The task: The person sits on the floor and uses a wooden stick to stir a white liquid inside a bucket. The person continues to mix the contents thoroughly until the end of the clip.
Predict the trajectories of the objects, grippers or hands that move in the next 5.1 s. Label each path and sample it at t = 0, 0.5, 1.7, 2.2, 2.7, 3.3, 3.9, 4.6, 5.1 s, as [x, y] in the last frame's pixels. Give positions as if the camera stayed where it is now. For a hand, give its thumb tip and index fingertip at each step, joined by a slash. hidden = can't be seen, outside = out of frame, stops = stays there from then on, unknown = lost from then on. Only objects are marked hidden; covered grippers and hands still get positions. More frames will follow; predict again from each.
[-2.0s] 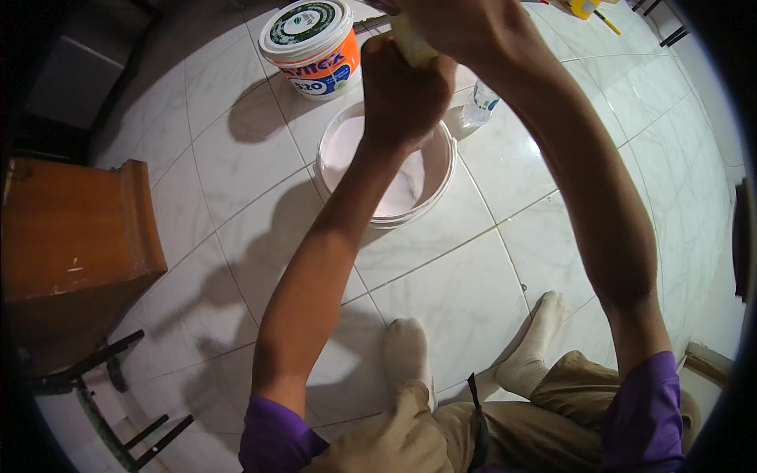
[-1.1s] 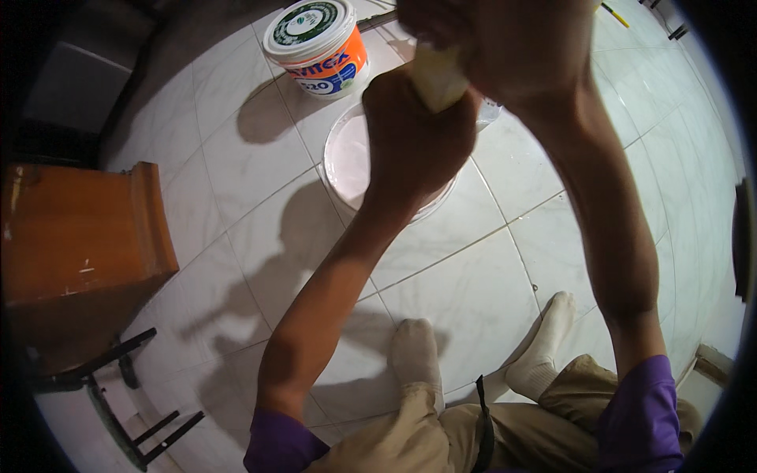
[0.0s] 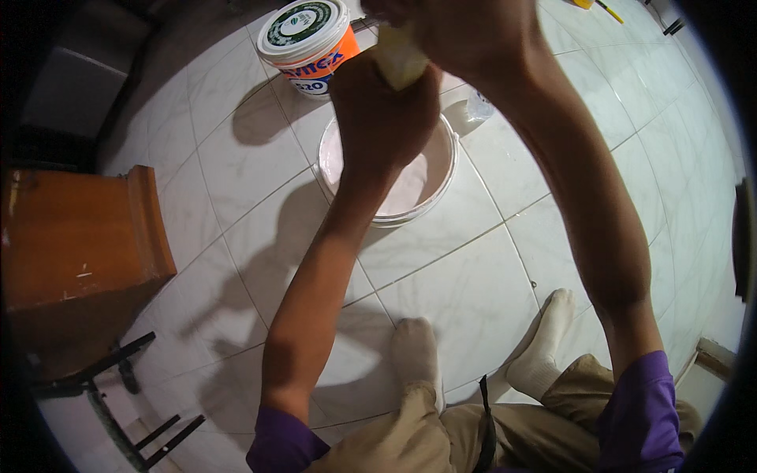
long wooden stick: [400, 61] [462, 41] [394, 52] [357, 51] [406, 33] [337, 79] [403, 44] [341, 74] [373, 44]
left hand: [436, 54]/[422, 74] [491, 52]/[474, 61] [434, 47]/[423, 68] [392, 40]/[386, 62] [435, 14]/[429, 27] [374, 54]/[359, 91] [440, 15]/[426, 16] [387, 58]/[383, 76] [409, 34]/[399, 39]

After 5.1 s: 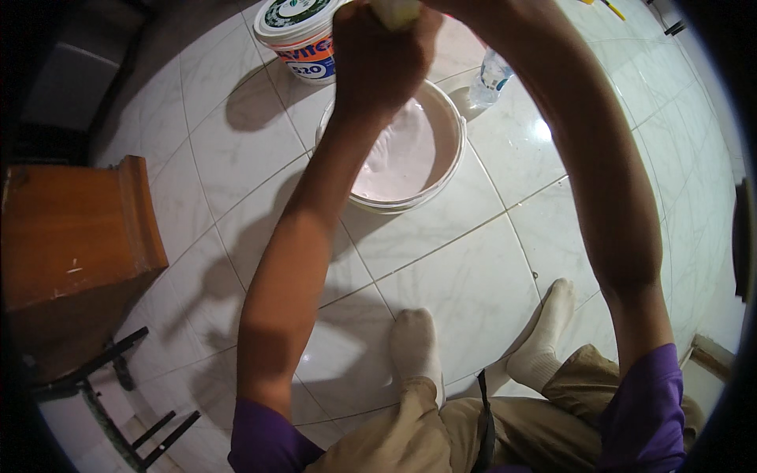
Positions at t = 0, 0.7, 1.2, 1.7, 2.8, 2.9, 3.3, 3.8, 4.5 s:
long wooden stick: [396, 14] [362, 28] [386, 18] [375, 37] [421, 9] [422, 18] [416, 12] [341, 28] [385, 11]
left hand: [428, 12]/[415, 17] [394, 19]/[386, 32] [411, 23]/[409, 55] [421, 52]/[410, 73] [458, 18]/[448, 18] [447, 35]/[438, 50] [460, 18]/[449, 24] [401, 19]/[385, 22] [431, 12]/[420, 18]

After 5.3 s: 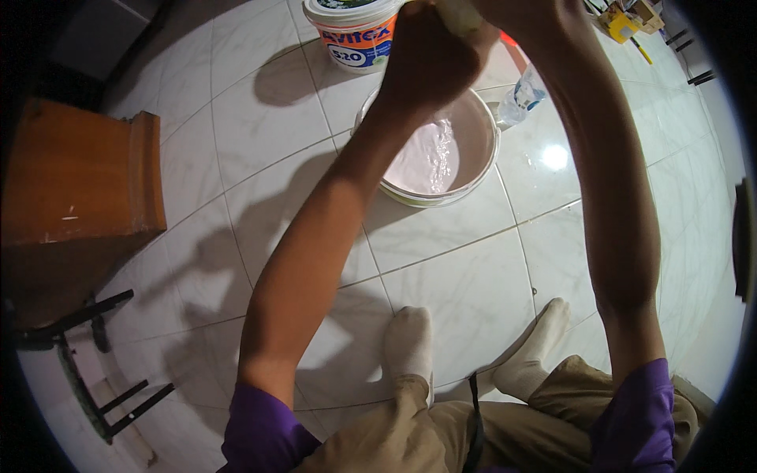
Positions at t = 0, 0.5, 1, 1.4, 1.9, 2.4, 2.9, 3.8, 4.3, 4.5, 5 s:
long wooden stick: [460, 17] [495, 32] [449, 11] [523, 87] [485, 37] [552, 58] [561, 104] [568, 78] [578, 114] [569, 84] [557, 106]
left hand: [485, 28]/[469, 26] [514, 54]/[503, 62] [496, 33]/[473, 25] [550, 95]/[522, 66] [489, 55]/[473, 55] [549, 79]/[531, 69] [558, 118]/[534, 108] [561, 93]/[540, 79] [568, 130]/[548, 116] [559, 93]/[542, 87] [540, 116]/[519, 107]

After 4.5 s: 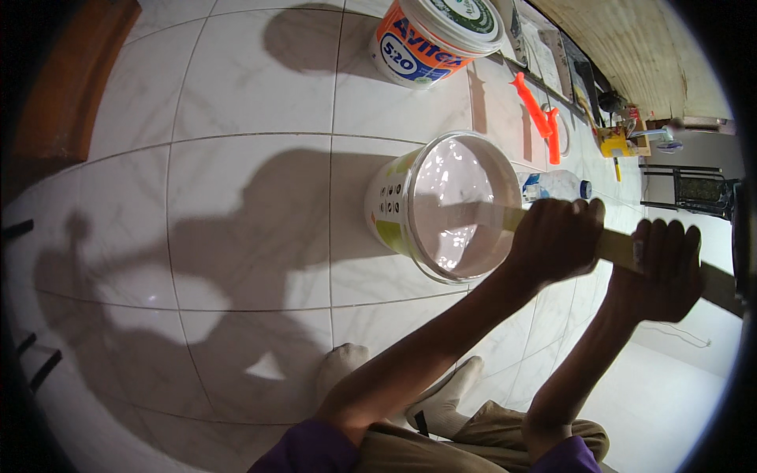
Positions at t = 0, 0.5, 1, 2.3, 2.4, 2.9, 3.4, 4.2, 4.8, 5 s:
long wooden stick: [613, 247] [599, 260] [600, 217] [622, 256] [621, 244] [612, 245] [619, 258] [603, 220] [612, 246] [619, 231]
left hand: [591, 234]/[582, 223] [570, 246]/[562, 232] [573, 206]/[564, 195] [591, 236]/[584, 227] [590, 222]/[583, 215] [590, 229]/[582, 219] [585, 245]/[582, 230] [575, 204]/[566, 199] [587, 234]/[581, 223] [592, 221]/[586, 208]
right hand: [697, 241]/[682, 255] [691, 262]/[674, 267] [692, 223]/[674, 238] [704, 263]/[688, 276] [702, 257]/[685, 268] [694, 258]/[679, 272] [706, 277]/[689, 276] [694, 231]/[676, 241] [693, 246]/[675, 251] [692, 239]/[678, 251]

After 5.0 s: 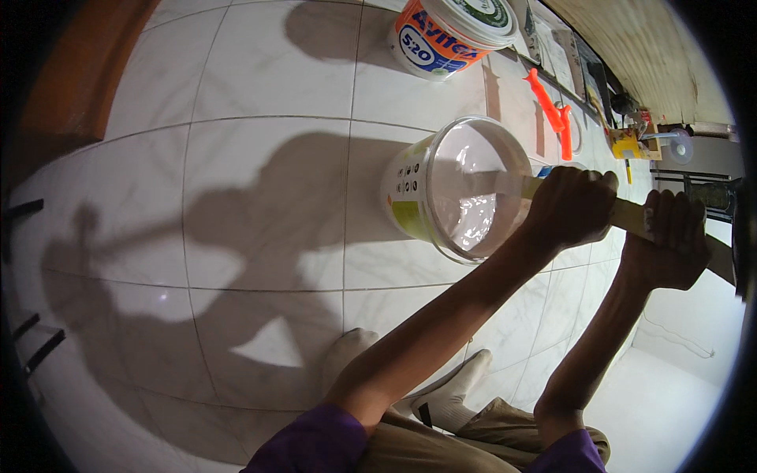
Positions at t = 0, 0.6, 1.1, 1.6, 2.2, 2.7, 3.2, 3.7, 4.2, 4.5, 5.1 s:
long wooden stick: [627, 216] [603, 249] [621, 214] [609, 255] [606, 219] [619, 246] [600, 242] [619, 232] [587, 195] [612, 259] [603, 176]
left hand: [600, 208]/[594, 195] [577, 235]/[572, 224] [595, 203]/[587, 196] [583, 243]/[578, 230] [577, 206]/[571, 199] [595, 233]/[589, 225] [570, 230]/[566, 218] [596, 219]/[591, 209] [574, 200]/[549, 188] [597, 246]/[584, 240] [587, 172]/[569, 162]
right hand: [698, 222]/[684, 234] [695, 256]/[678, 261] [695, 209]/[682, 226] [693, 263]/[676, 267] [686, 223]/[673, 232] [690, 246]/[677, 259] [685, 254]/[670, 258] [697, 231]/[681, 246] [704, 176]/[683, 206] [702, 261]/[684, 272] [696, 175]/[679, 191]

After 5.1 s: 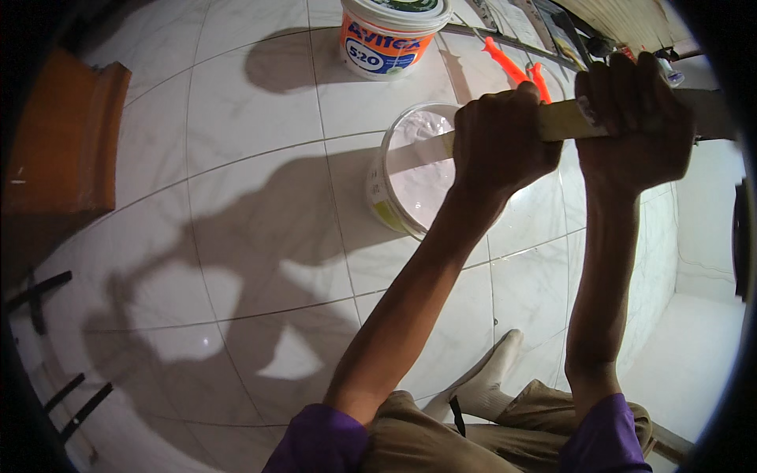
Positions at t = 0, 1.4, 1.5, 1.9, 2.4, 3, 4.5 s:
long wooden stick: [562, 121] [611, 188] [607, 203] [582, 136] [607, 186] [588, 183] [583, 117]
left hand: [552, 122]/[529, 118] [589, 192]/[576, 174] [584, 201]/[570, 185] [564, 139]/[543, 125] [591, 190]/[574, 173] [570, 186]/[554, 172] [566, 128]/[547, 116]
right hand: [662, 79]/[646, 105] [694, 172]/[680, 181] [696, 188]/[680, 196] [667, 98]/[644, 105] [695, 159]/[679, 174] [679, 156]/[667, 177] [671, 84]/[651, 88]

